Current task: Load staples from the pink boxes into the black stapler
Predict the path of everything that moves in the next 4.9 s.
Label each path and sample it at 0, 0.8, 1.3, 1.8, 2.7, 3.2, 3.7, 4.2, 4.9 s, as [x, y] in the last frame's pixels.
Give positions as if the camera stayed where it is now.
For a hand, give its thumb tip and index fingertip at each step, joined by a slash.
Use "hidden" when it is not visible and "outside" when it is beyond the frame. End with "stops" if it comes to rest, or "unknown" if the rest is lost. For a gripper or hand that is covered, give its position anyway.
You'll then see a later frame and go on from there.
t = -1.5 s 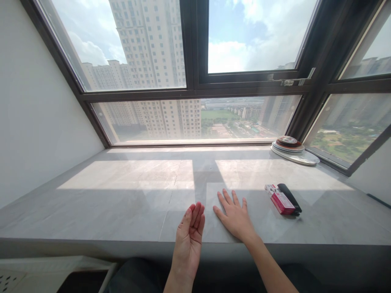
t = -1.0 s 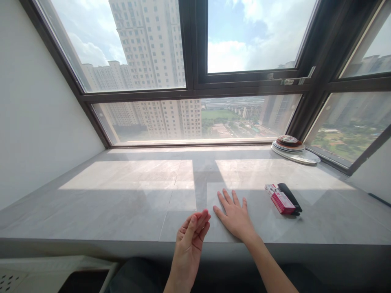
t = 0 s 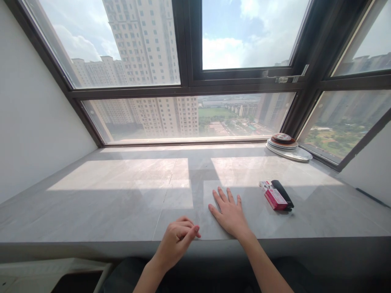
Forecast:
black stapler: [283, 195] [283, 195] [273, 195] [199, 198] [226, 205] [226, 208] [204, 204] [217, 205] [216, 204]
pink staple box: hidden hidden hidden hidden [186, 205] [189, 204] [204, 224] [205, 222] [206, 221]
pink staple box: [276, 199] [276, 199] [265, 199] [187, 199] [157, 209] [157, 213] stops
small white printed box: [265, 186] [265, 186] [257, 187] [189, 188] stops
left hand: [201, 232]/[203, 240] [203, 222]/[206, 215] [195, 215]/[192, 198] [191, 199]/[183, 189] [162, 206]/[156, 204] [193, 203]/[187, 194] [205, 231]/[207, 211] [198, 229]/[201, 215] [197, 228]/[198, 218]

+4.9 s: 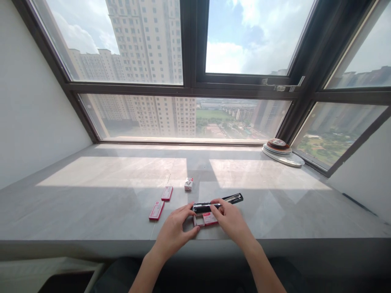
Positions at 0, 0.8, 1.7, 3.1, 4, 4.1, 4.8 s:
black stapler: [216, 203] [216, 204] [215, 205] [201, 203] [214, 202] [208, 205] [156, 198]
pink staple box: [208, 219] [199, 219] [199, 219] [192, 218] hidden hidden hidden
small white printed box: [189, 185] [189, 185] [189, 185] [189, 185] [190, 185] [192, 192] [151, 189]
left hand: [197, 227]/[197, 217] [195, 227]/[197, 216] [190, 217]/[188, 224] [194, 219]/[192, 220] [193, 196]/[194, 185] [194, 203]/[196, 192] [149, 199]/[154, 190]
right hand: [213, 207]/[212, 209] [196, 203]/[197, 206] [223, 213]/[227, 223] [200, 205]/[203, 201] [215, 196]/[213, 204] [210, 198]/[207, 203] [156, 196]/[156, 196]

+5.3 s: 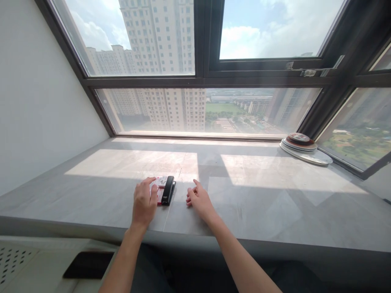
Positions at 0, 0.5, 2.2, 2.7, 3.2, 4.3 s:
smartphone: [89, 265] [89, 265] hidden hidden hidden [85, 275]
left hand: [158, 188]/[161, 180] [212, 203]/[212, 189] unknown
right hand: [190, 188]/[194, 179] [233, 203]/[233, 189] unknown

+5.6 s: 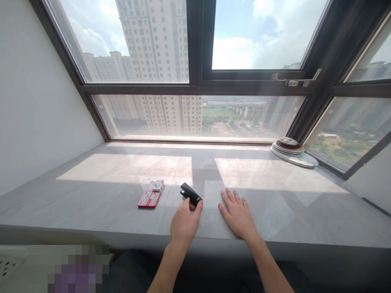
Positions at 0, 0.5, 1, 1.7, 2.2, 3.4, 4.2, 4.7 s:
black stapler: [191, 195] [202, 194] [207, 190] [211, 190] [211, 190] [211, 190] [211, 190] [209, 194]
pink staple box: [153, 199] [153, 199] [153, 199] [181, 211] [218, 207] [212, 211] stops
left hand: [200, 204]/[196, 203] [197, 211]/[200, 200] [199, 206]/[199, 195] [178, 215]/[183, 208] [201, 214]/[202, 199] [204, 211]/[206, 208] [191, 199]/[186, 188] [196, 203]/[194, 199]
right hand: [222, 205]/[222, 192] [212, 199]/[213, 186] [217, 178]/[215, 177] [220, 207]/[219, 210] [225, 203]/[228, 207] [217, 214]/[217, 208] [212, 211]/[211, 211] [202, 195]/[201, 195]

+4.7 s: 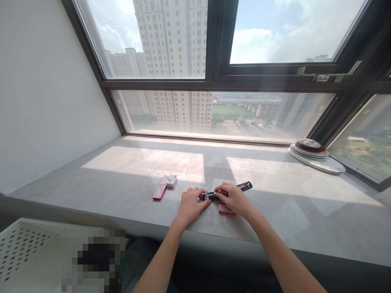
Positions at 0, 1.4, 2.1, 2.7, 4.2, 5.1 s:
black stapler: [224, 193] [218, 194] [236, 192] [227, 204] stops
pink staple box: [227, 209] [227, 209] [223, 209] [219, 210] [221, 216] hidden
pink staple box: [164, 181] [164, 181] [164, 181] [164, 181] hidden [221, 208]
left hand: [210, 201]/[209, 196] [210, 201]/[210, 195] [220, 216]/[241, 212] [216, 215]/[216, 195] [179, 177]/[183, 173] [228, 221]/[226, 199]
right hand: [217, 193]/[216, 193] [222, 188]/[223, 186] [237, 192]/[236, 193] [229, 204]/[227, 200] [232, 204]/[229, 202] [231, 204]/[229, 203]

